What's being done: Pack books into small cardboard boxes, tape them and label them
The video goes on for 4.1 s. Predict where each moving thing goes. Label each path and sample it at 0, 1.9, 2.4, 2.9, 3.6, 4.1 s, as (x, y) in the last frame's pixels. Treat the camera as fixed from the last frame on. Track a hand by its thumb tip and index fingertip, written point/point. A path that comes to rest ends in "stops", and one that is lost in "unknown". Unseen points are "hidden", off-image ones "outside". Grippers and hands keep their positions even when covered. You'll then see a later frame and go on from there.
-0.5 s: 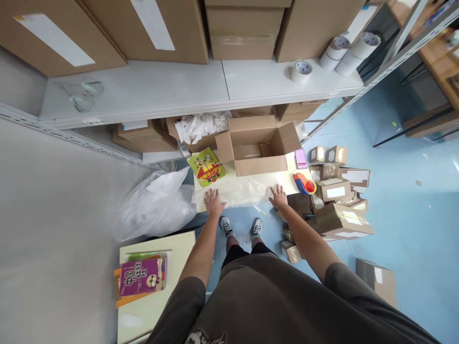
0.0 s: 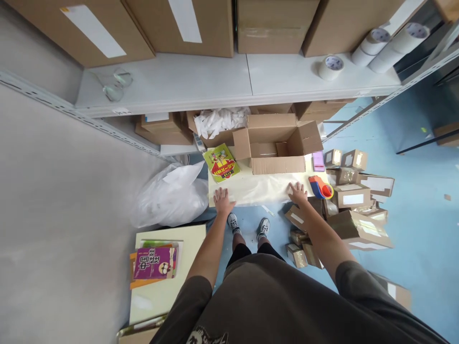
green book: (221, 162) (219, 162) (216, 163) (231, 188) (235, 191) (235, 191)
left hand: (236, 201)/(227, 188) (207, 175)/(209, 172) (202, 178)/(203, 176) (221, 204)/(221, 201) (221, 202)/(217, 198) (223, 200)/(223, 199)
right hand: (289, 194)/(290, 184) (228, 176)/(229, 170) (223, 174)/(225, 171) (242, 200)/(246, 192) (245, 201)/(246, 193) (241, 205)/(242, 197)

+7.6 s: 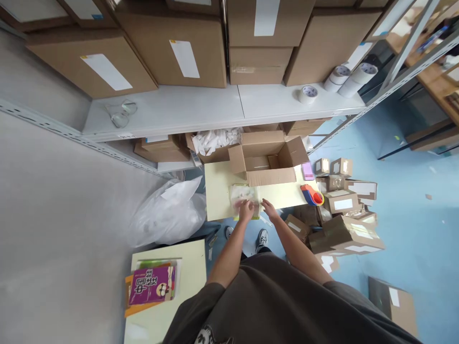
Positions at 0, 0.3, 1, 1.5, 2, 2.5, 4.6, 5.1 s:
green book: (244, 201) (238, 202) (217, 181) (210, 183) (215, 181) (215, 181) (213, 186) (202, 182)
translucent wrapping sheet: (244, 199) (238, 200) (217, 180) (210, 181) (216, 179) (216, 179) (213, 184) (202, 179)
small cardboard box: (268, 160) (268, 160) (268, 160) (268, 160) (267, 159) (260, 171) (272, 183) (272, 183)
left hand: (252, 206)/(253, 202) (231, 212)/(232, 206) (209, 190)/(207, 183) (224, 177)/(224, 168) (250, 178)/(250, 174) (246, 194)/(248, 194) (203, 194)/(202, 191) (195, 198)/(193, 191)
right hand: (259, 202)/(259, 199) (248, 201)/(248, 201) (222, 181)/(223, 179) (238, 189)/(237, 182) (283, 175)/(286, 162) (277, 189)/(276, 173) unknown

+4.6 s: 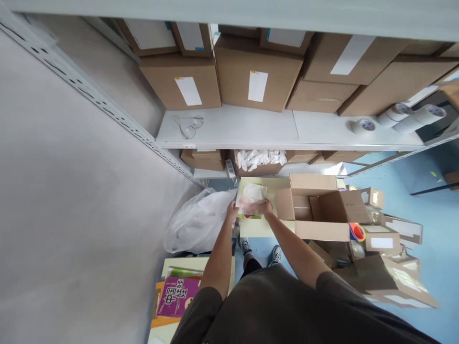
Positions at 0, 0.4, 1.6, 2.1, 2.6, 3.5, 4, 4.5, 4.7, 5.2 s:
green book: (251, 200) (251, 197) (329, 212) (329, 212) (329, 212) hidden hidden hidden hidden hidden
translucent wrapping sheet: (251, 198) (251, 195) (328, 211) (328, 211) (328, 211) hidden hidden hidden hidden hidden
small cardboard box: (317, 208) (317, 208) (318, 206) (323, 207) (315, 205) (297, 199) (291, 201) (285, 198) (282, 196) (287, 198)
orange and blue tape dispenser: (356, 232) (356, 232) (356, 232) (356, 232) (356, 232) (356, 232) (356, 232) (356, 232) (356, 232) (354, 222)
left hand: (240, 207)/(240, 204) (242, 212)/(238, 204) (289, 214)/(281, 208) (299, 212)/(293, 201) (290, 228)/(294, 211) (278, 208)/(270, 191) (274, 183)/(272, 184) (271, 192)/(259, 187) (271, 191)/(259, 188) (277, 193)/(266, 188)

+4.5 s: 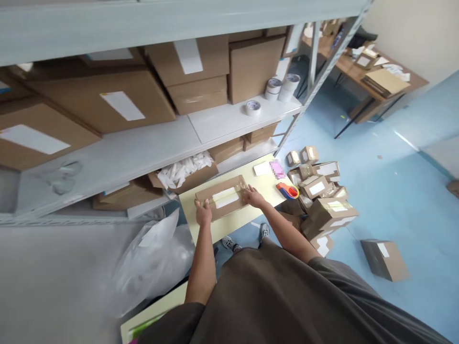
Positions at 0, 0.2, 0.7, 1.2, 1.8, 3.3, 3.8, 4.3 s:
small cardboard box: (223, 198) (222, 196) (228, 196) (232, 196) (238, 196) (240, 200) stops
orange and blue tape dispenser: (288, 191) (288, 191) (286, 188) (282, 186) (239, 196) (255, 187) (253, 187) (250, 186)
left hand: (206, 199)/(195, 200) (206, 199)/(196, 200) (213, 197)/(202, 197) (217, 197)/(206, 198) (218, 198)/(210, 197) (200, 203)/(204, 205) unknown
right hand: (244, 200)/(242, 187) (257, 191)/(256, 180) (288, 190)/(288, 187) (284, 190)/(283, 189) (237, 198)/(245, 195) (253, 191)/(260, 186) (250, 193)/(258, 186) (246, 188)/(255, 186)

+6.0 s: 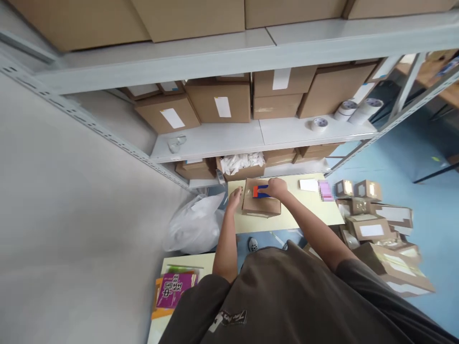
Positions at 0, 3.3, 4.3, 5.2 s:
small cardboard box: (261, 198) (263, 196) (266, 194) (271, 194)
orange and blue tape dispenser: (263, 191) (266, 188) (296, 194) (311, 206)
left hand: (242, 188)/(244, 187) (251, 184)/(252, 186) (258, 186)/(255, 188) (262, 190)/(260, 191)
right hand: (259, 191)/(269, 187) (263, 189)/(272, 183) (292, 194)/(297, 193) (286, 193)/(288, 186)

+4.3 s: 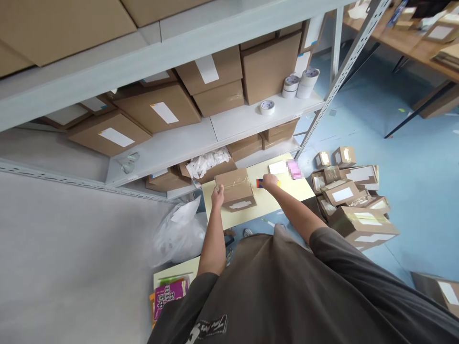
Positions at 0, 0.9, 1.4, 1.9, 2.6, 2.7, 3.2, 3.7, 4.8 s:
orange and blue tape dispenser: (265, 183) (283, 189) stops
white label: (278, 167) (278, 167) (278, 167) (278, 167) (278, 167) (276, 168) (277, 167) (260, 169) (230, 182)
left hand: (222, 185)/(222, 188) (225, 189)/(226, 190) (234, 203)/(237, 207) (239, 188)/(238, 181) (272, 169)/(270, 170) (271, 170)/(269, 170) (268, 167)/(269, 171) (253, 164)/(251, 168) (223, 176)/(224, 176)
right hand: (259, 184)/(264, 182) (247, 187)/(250, 178) (255, 197)/(255, 197) (266, 190)/(269, 180) (281, 178)/(279, 171) (281, 178)/(279, 171) (285, 172)/(284, 164) (268, 169)/(270, 170) (241, 184)/(240, 182)

